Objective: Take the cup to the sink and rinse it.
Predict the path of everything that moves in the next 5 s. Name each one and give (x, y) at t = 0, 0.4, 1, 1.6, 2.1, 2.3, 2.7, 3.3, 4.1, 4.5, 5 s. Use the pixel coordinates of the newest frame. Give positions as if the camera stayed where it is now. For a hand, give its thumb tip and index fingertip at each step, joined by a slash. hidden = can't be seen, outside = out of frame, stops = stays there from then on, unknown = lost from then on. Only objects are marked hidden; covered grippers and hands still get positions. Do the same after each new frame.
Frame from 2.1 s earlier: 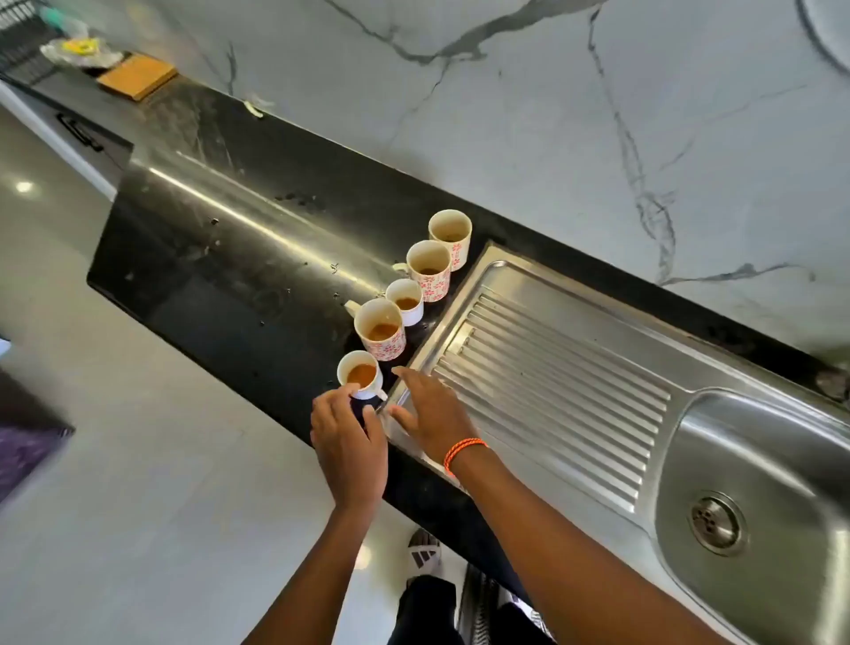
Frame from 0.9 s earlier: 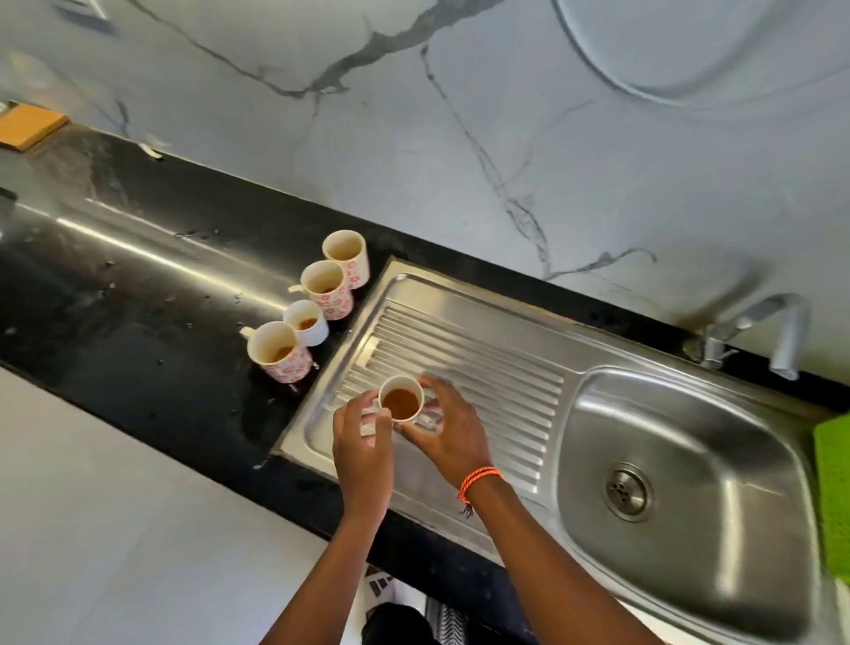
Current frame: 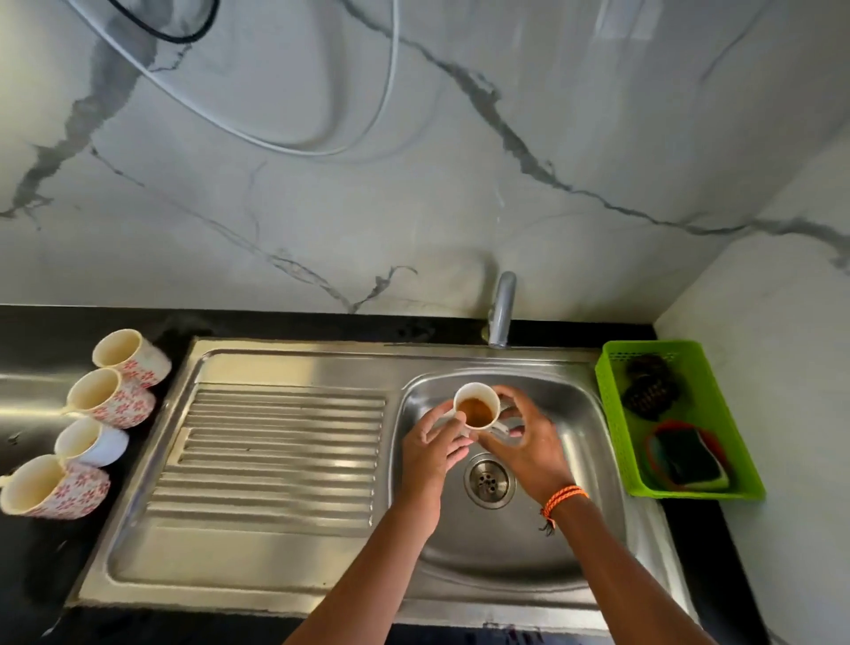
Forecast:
small white cup: (477, 407) (473, 396) (484, 379) (508, 366) (526, 350) (513, 347) (480, 351) (507, 363) (489, 341) (485, 355) (497, 357)
left hand: (463, 416)/(454, 403) (459, 400)/(452, 390) (472, 380)/(464, 374) (498, 369)/(489, 362) (514, 372)/(496, 354) (501, 367)/(486, 339) (473, 353)/(463, 345) (489, 367)/(493, 369) (478, 343)/(473, 345) (505, 362)/(487, 351) (520, 375)/(487, 348)
right hand: (473, 436)/(490, 394) (512, 347)/(509, 327) (480, 358)/(476, 341) (536, 353)/(517, 360) (547, 346)/(537, 328) (536, 342)/(522, 323) (506, 344)/(495, 343) (519, 358)/(526, 348) (499, 369)/(507, 323) (508, 377)/(501, 334) (527, 381)/(528, 334)

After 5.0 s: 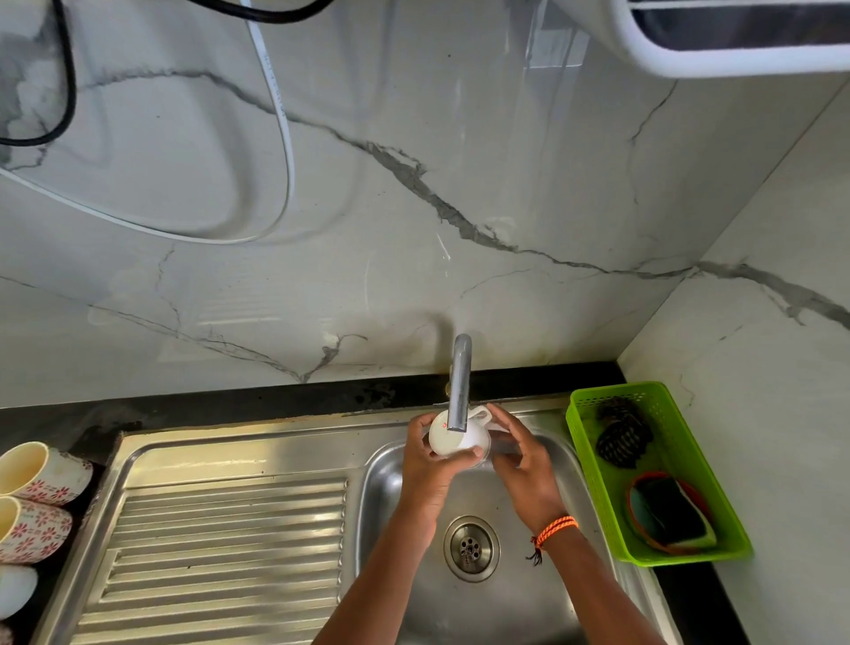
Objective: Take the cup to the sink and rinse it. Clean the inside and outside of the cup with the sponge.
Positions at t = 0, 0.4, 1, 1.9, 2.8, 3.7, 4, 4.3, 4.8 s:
small white cup: (458, 435) (465, 442) (461, 463) (425, 501) (338, 541) (277, 565) (282, 582) (298, 597) (309, 552)
green and yellow sponge: (672, 513) (672, 513) (672, 513) (653, 511) (308, 572) outside outside (246, 634) (263, 602)
left hand: (484, 457)/(447, 423) (474, 435)/(453, 439) (477, 474)/(467, 447) (410, 495)/(417, 481) (291, 514)/(377, 512) (213, 529)/(302, 542) (258, 534)/(310, 558) (273, 558)/(334, 566) (293, 538)/(344, 529)
right hand: (493, 456)/(488, 406) (478, 454)/(490, 411) (470, 445)/(474, 407) (659, 518)/(652, 483) (335, 598)/(314, 557) outside/(266, 621) (266, 643)/(236, 595) (315, 606)/(310, 557) (326, 589)/(319, 534)

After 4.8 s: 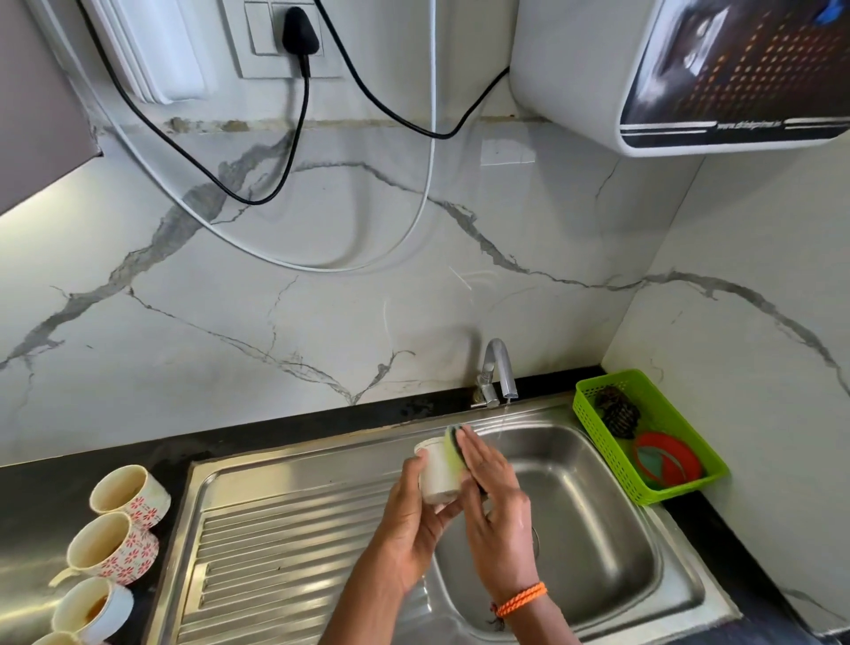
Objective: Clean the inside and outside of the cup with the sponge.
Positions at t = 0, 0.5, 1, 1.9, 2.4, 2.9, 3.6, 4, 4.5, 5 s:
small white cup: (440, 469) (442, 470) (439, 460) (426, 448) (421, 459) (433, 470) (451, 472) (441, 476) (437, 486) (434, 501)
green and yellow sponge: (456, 451) (463, 431) (459, 430) (458, 437) (449, 470) (464, 457) (473, 439) (456, 472) (460, 485) (466, 533)
left hand: (433, 453)/(457, 457) (445, 444)/(466, 451) (429, 432)/(462, 441) (414, 438)/(450, 442) (411, 445)/(442, 445) (416, 449)/(452, 450) (424, 444)/(451, 450) (423, 454)/(453, 460) (432, 455)/(453, 475) (437, 477)/(438, 464)
right hand: (467, 478)/(460, 435) (469, 470)/(455, 428) (468, 476)/(447, 434) (451, 483)/(443, 440) (458, 501)/(440, 467) (467, 500)/(452, 462) (486, 460)/(475, 421) (480, 488)/(461, 456) (463, 503)/(447, 488) (445, 551)/(430, 522)

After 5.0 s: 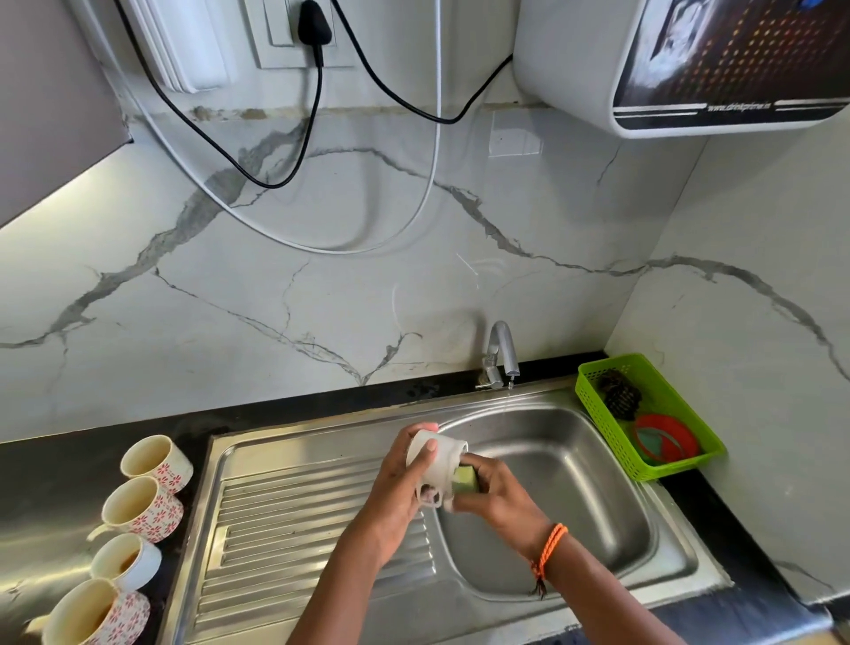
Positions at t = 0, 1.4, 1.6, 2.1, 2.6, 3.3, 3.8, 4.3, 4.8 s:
small white cup: (437, 464) (437, 459) (437, 446) (447, 459) (439, 467) (439, 441) (430, 432) (430, 467) (430, 443)
green and yellow sponge: (464, 479) (473, 474) (468, 473) (483, 477) (478, 478) (465, 418) (448, 432) (446, 434) (444, 423)
left hand: (440, 441)/(441, 432) (445, 476)/(436, 433) (413, 428)/(447, 463) (447, 494)/(444, 439) (441, 441)/(454, 446) (467, 451)/(451, 440) (421, 425)/(447, 430) (446, 459)/(455, 440) (424, 449)/(441, 434)
right hand: (447, 507)/(433, 483) (447, 483)/(439, 462) (448, 475)/(446, 464) (455, 474)/(447, 465) (466, 472)/(454, 484) (482, 417)/(472, 404) (466, 469)/(454, 417) (460, 467)/(450, 415) (466, 452)/(452, 407)

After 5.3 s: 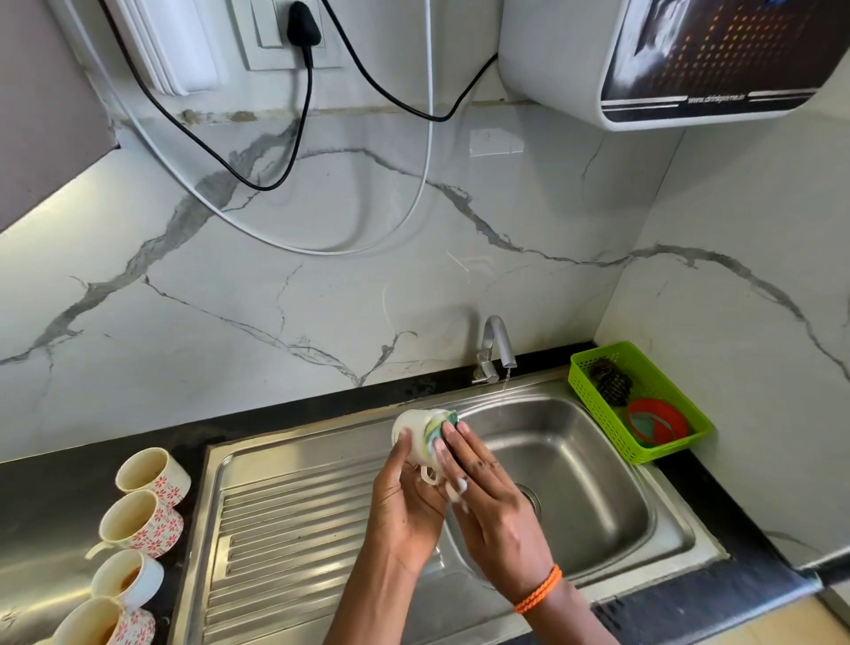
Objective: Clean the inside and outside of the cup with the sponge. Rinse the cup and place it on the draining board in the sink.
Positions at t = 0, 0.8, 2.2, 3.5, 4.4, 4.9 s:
small white cup: (420, 438) (491, 462) (503, 399) (503, 369) (487, 389) (494, 379)
green and yellow sponge: (440, 432) (503, 456) (654, 424) stops
left hand: (417, 434)/(446, 425) (490, 495)/(509, 436) (502, 389)/(494, 396) (496, 376)/(505, 376) (496, 381)/(487, 389) (488, 370)/(494, 378)
right hand: (456, 486)/(442, 443) (505, 487)/(499, 489) (534, 396)/(521, 383) (509, 355)/(505, 351) (510, 382)/(507, 379) (507, 364)/(501, 366)

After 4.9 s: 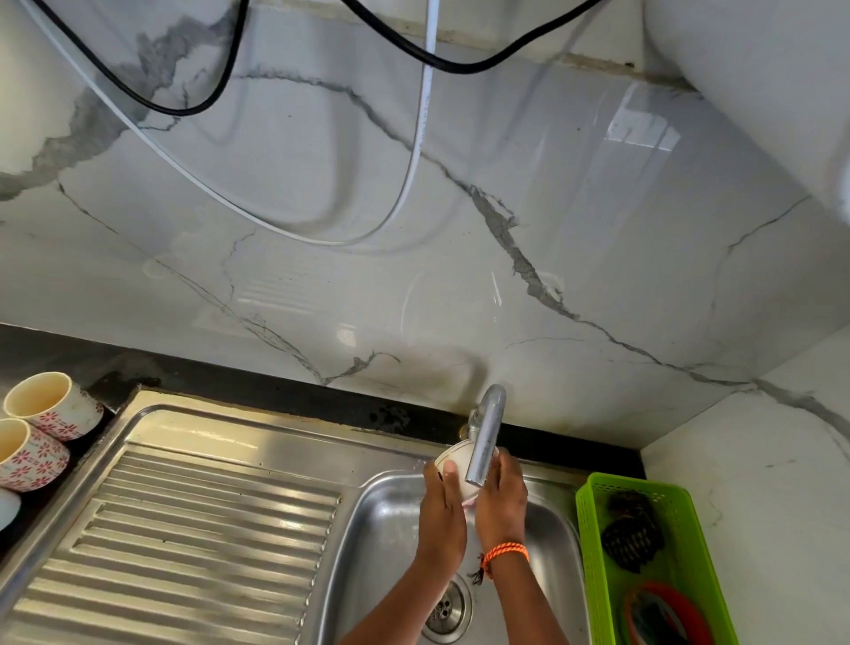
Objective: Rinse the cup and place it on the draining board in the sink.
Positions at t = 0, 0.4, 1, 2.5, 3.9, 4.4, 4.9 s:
small white cup: (461, 472) (463, 481) (457, 476) (474, 485) (491, 503) (496, 468) (460, 463)
left hand: (452, 463)/(463, 468) (479, 458)/(478, 466) (478, 463)/(481, 459) (470, 454)/(481, 466) (512, 517)/(497, 493) (496, 510)/(499, 448) (473, 496)/(459, 451)
right hand: (489, 458)/(480, 456) (497, 466)/(482, 479) (483, 467)/(469, 477) (504, 472)/(496, 472) (522, 493)/(512, 475) (513, 471)/(530, 440) (483, 469)/(478, 453)

